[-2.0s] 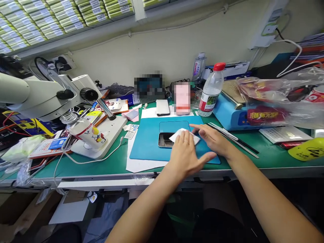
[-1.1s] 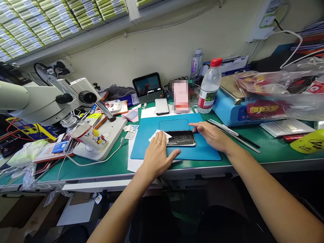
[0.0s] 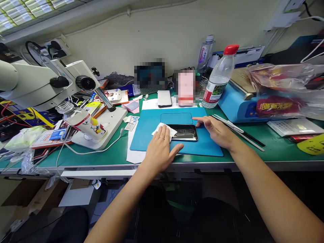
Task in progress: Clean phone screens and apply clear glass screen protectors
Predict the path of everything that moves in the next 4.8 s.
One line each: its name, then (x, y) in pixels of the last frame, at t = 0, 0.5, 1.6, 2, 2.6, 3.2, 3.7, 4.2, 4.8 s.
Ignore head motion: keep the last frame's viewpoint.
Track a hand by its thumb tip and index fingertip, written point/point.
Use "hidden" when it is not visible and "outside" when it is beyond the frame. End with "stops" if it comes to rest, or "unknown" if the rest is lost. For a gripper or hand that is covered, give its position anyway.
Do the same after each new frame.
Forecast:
white cleaning wipe: (164, 131) (162, 132) (185, 138) (166, 131) (168, 137) (186, 128) (163, 134) (189, 129) (166, 134)
left hand: (183, 144)/(169, 128) (177, 145)/(166, 129) (211, 162)/(191, 136) (182, 147)/(170, 128) (183, 155)/(172, 134) (213, 146)/(194, 126) (176, 146)/(169, 132) (220, 145)/(197, 125) (179, 148)/(170, 132)
right hand: (207, 119)/(192, 123) (208, 119)/(195, 128) (210, 119)/(192, 121) (210, 118)/(193, 124) (197, 123)/(190, 121) (194, 139)/(188, 120) (194, 140)/(187, 120) (195, 139)/(187, 118) (193, 140)/(187, 119)

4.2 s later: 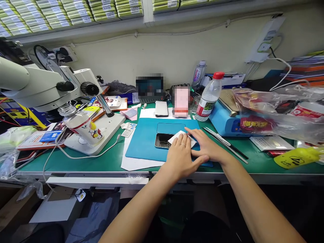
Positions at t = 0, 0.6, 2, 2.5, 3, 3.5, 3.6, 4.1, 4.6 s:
white cleaning wipe: (182, 138) (161, 142) (168, 139) (181, 148) (160, 139) (164, 137) (163, 137) (185, 142) (160, 144)
left hand: (209, 155)/(189, 135) (172, 157)/(165, 140) (184, 153)/(174, 137) (197, 165)/(187, 145) (171, 148)/(162, 135) (177, 147)/(165, 133) (178, 147)/(166, 133) (210, 157)/(191, 139) (170, 155)/(163, 141)
right hand: (188, 148)/(181, 128) (185, 149)/(181, 129) (195, 141)/(183, 127) (200, 136)/(184, 128) (185, 150)/(181, 130) stops

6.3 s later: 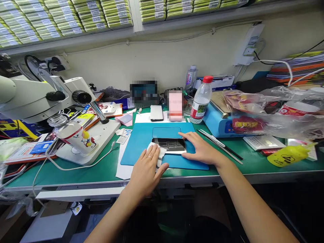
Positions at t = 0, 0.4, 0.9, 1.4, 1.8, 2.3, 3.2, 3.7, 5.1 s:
white cleaning wipe: (157, 152) (154, 148) (153, 148) (156, 146) (171, 141) (179, 145) (180, 142) (159, 150) (180, 142)
left hand: (167, 163)/(160, 147) (165, 159)/(156, 143) (163, 159)/(155, 143) (164, 158)/(158, 144) (188, 155)/(174, 138) (199, 168)/(184, 145) (210, 160)/(185, 139) (171, 167)/(162, 149) (199, 153)/(185, 140)

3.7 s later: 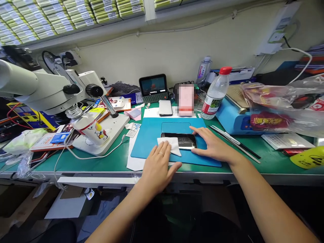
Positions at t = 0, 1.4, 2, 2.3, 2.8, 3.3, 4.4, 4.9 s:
white cleaning wipe: (169, 145) (192, 138) (167, 146) (162, 140) (180, 138) (186, 144) (188, 139) (176, 144)
left hand: (182, 162)/(172, 144) (212, 150)/(197, 136) (175, 160)/(170, 145) (168, 151)/(164, 139) (193, 149)/(182, 135) (202, 164)/(189, 144) (206, 158)/(189, 136) (186, 163)/(180, 144)
right hand: (191, 149)/(188, 127) (192, 146)/(189, 126) (191, 149)/(187, 126) (191, 148)/(188, 126) (191, 149)/(192, 121) (192, 148)/(192, 121) (192, 147)/(191, 122) (192, 148)/(190, 123)

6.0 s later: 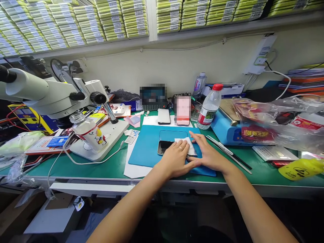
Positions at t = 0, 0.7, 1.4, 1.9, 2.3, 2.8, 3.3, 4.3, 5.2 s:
white cleaning wipe: (185, 146) (164, 152) (166, 148) (188, 151) (170, 154) (165, 147) (186, 148) (166, 145) (166, 154)
left hand: (201, 163)/(190, 144) (169, 169)/(168, 152) (172, 162)/(167, 146) (211, 176)/(195, 148) (179, 171)/(173, 153) (172, 160)/(166, 145) (209, 168)/(190, 144) (176, 160)/(167, 143) (169, 171)/(168, 153)
right hand: (187, 157)/(187, 131) (186, 161)/(185, 133) (186, 160)/(185, 134) (199, 147)/(187, 132) (195, 147)/(185, 133) (201, 143)/(185, 135) (206, 141)/(187, 134) (186, 158)/(184, 137) (189, 155)/(184, 136)

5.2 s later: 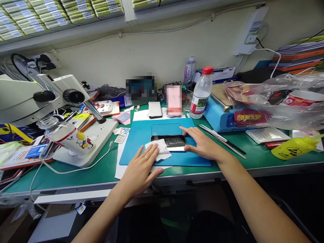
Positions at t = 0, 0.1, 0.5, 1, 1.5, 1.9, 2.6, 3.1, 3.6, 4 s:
white cleaning wipe: (158, 149) (157, 149) (154, 145) (181, 139) (173, 150) (153, 147) (183, 144) (177, 145) (158, 145) hidden
left hand: (163, 167)/(161, 148) (157, 166)/(160, 148) (156, 157)/(156, 143) (199, 161)/(186, 136) (180, 171)/(177, 150) (154, 160)/(154, 146) (198, 162)/(186, 141) (187, 160)/(178, 142) (170, 162)/(161, 143) unknown
right hand: (182, 148)/(177, 128) (186, 142)/(177, 128) (192, 136)/(177, 128) (194, 134)/(178, 128) (193, 134)/(178, 128) (192, 134)/(177, 129) (192, 134)/(178, 129) (192, 134)/(178, 129) (192, 133)/(177, 129) (195, 132)/(179, 127)

